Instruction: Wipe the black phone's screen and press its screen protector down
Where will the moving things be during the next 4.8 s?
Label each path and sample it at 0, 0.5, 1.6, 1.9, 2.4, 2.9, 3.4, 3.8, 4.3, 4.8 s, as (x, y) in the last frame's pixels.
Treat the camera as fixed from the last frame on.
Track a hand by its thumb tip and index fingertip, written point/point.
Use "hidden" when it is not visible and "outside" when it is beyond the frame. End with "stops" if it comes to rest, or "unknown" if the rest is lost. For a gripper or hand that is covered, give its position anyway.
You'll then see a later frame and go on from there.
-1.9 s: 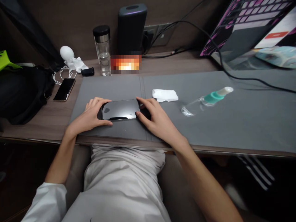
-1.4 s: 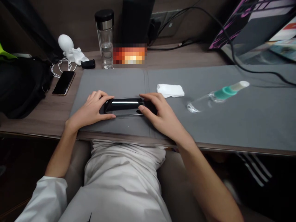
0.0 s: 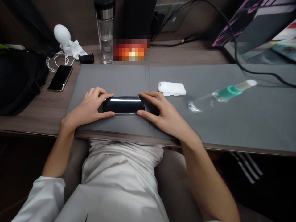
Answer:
black phone: (123, 105) (124, 106) (123, 106) (123, 106) (124, 106) (114, 109) (116, 109) (123, 106) stops
clear screen protector: (123, 104) (124, 104) (123, 105) (123, 105) (124, 105) (113, 109) (116, 109) (123, 106) stops
left hand: (115, 114)/(115, 96) (115, 114)/(115, 96) (109, 114)/(109, 100) (109, 114)/(110, 100) (112, 114)/(113, 99) (114, 116)/(113, 100) (114, 116)/(113, 101) (113, 114)/(112, 99) (112, 114)/(111, 89) (112, 113)/(112, 94)
right hand: (137, 112)/(137, 96) (137, 111)/(136, 97) (137, 112)/(135, 97) (136, 112)/(135, 97) (136, 111)/(136, 97) (117, 106)/(108, 109) (115, 106)/(106, 109) (147, 105)/(132, 106) (146, 105)/(139, 93) (138, 113)/(136, 94)

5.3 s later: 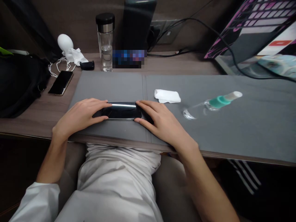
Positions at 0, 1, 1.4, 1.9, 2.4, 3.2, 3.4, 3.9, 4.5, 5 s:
left hand: (108, 117)/(111, 106) (106, 117)/(110, 111) (106, 116)/(111, 109) (106, 116)/(112, 107) (105, 114)/(112, 107) (106, 115)/(111, 107) (106, 118)/(109, 97) (106, 120)/(111, 98) (108, 120)/(109, 104) (108, 120)/(108, 104)
right hand: (135, 119)/(135, 103) (136, 120)/(135, 103) (136, 120)/(135, 103) (137, 118)/(134, 103) (139, 118)/(135, 102) (139, 114)/(135, 100) (139, 116)/(134, 100) (139, 120)/(135, 102) stops

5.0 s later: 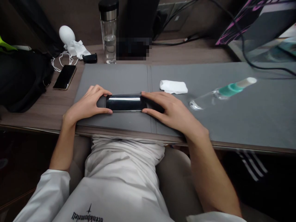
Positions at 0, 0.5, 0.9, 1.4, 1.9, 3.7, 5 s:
folded white tissue: (173, 87) (173, 87) (173, 87) (173, 87) (173, 87) (173, 87) (143, 101)
left hand: (112, 113)/(111, 97) (111, 111)/(112, 96) (112, 111)/(112, 97) (112, 111)/(111, 96) (113, 112)/(111, 97) (114, 113)/(113, 93) (114, 113)/(111, 103)
right hand: (142, 110)/(138, 95) (142, 110)/(140, 93) (143, 110)/(140, 93) (142, 110)/(141, 92) (143, 110)/(140, 93) (273, 114)/(294, 40) (152, 100)/(143, 99)

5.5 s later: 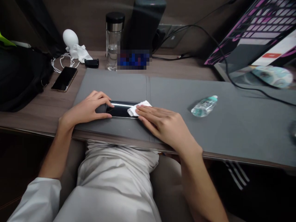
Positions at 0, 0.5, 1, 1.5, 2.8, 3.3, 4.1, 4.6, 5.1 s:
black phone: (124, 110) (124, 110) (124, 110) (121, 108) (124, 110) (122, 110) (122, 110) (121, 110) (113, 110)
clear screen protector: (124, 110) (124, 110) (124, 110) (121, 108) (124, 110) (122, 110) (122, 110) (121, 110) (113, 110)
folded white tissue: (137, 109) (137, 107) (143, 114) (133, 109) (179, 106) (137, 117) (136, 113) (133, 115) (120, 103)
left hand: (112, 117)/(111, 109) (113, 116)/(112, 110) (113, 117)/(115, 103) (113, 116)/(115, 97) (112, 118)/(114, 99) (111, 117)/(114, 97) (116, 119)/(116, 102) (117, 119)/(117, 102) (114, 116)/(117, 99)
right hand: (142, 118)/(135, 113) (141, 115)/(132, 111) (144, 123)/(137, 118) (129, 121)/(126, 112) (203, 107)/(183, 100) (145, 120)/(136, 115) (132, 121)/(133, 112) (126, 125)/(130, 114) (109, 115)/(115, 102)

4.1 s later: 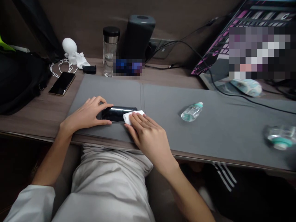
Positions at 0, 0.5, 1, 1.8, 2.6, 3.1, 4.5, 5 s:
black phone: (118, 114) (118, 115) (109, 115) (119, 115) (122, 113) (121, 113) (125, 110) (124, 111)
clear screen protector: (118, 114) (118, 115) (109, 115) (119, 115) (122, 113) (121, 113) (125, 110) (124, 111)
folded white tissue: (131, 117) (129, 119) (117, 108) (131, 116) (155, 114) stops
clear spray bottle with teal collar: (191, 112) (191, 112) (191, 112) (191, 112) (191, 112) (187, 112) (155, 119) (139, 118)
left hand: (112, 123)/(113, 107) (113, 123)/(114, 107) (111, 120)/(114, 104) (113, 123)/(115, 104) (111, 119)/(114, 94) (111, 121)/(118, 103) (114, 120)/(116, 104) (114, 122)/(120, 104)
right hand: (128, 125)/(129, 117) (122, 129)/(126, 118) (106, 119)/(112, 107) (135, 122)/(129, 117) (210, 102)/(206, 98) (185, 112)/(197, 98) (151, 118)/(153, 95) (138, 124)/(133, 108)

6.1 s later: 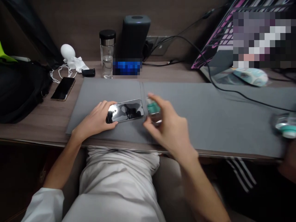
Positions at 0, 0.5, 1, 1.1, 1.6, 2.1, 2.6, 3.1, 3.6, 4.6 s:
black phone: (125, 112) (118, 113) (118, 111) (119, 110) (121, 114) (124, 112) (118, 114) stops
clear screen protector: (125, 112) (118, 113) (118, 111) (119, 110) (121, 114) (124, 112) (118, 114) stops
folded white tissue: (157, 113) (157, 113) (154, 113) (153, 112) (139, 105) (106, 110) (132, 104) (105, 111) (129, 107) (131, 104)
clear spray bottle with teal collar: (154, 112) (196, 103) stops
left hand: (116, 122)/(118, 105) (108, 122)/(110, 108) (108, 117)/(109, 100) (109, 116)/(108, 100) (110, 122)/(112, 103) (106, 123)/(109, 98) (109, 122)/(108, 95) (89, 93)/(96, 92) (86, 90)/(97, 105) (92, 94)/(98, 111)
right hand: (147, 118)/(147, 97) (185, 102)/(229, 75) (157, 120)/(155, 117) (154, 119)/(152, 118) (147, 119)/(135, 110) (106, 125)/(102, 115) (131, 113)/(127, 107) (105, 126)/(100, 117) (127, 119)/(122, 112) (130, 116)/(126, 108)

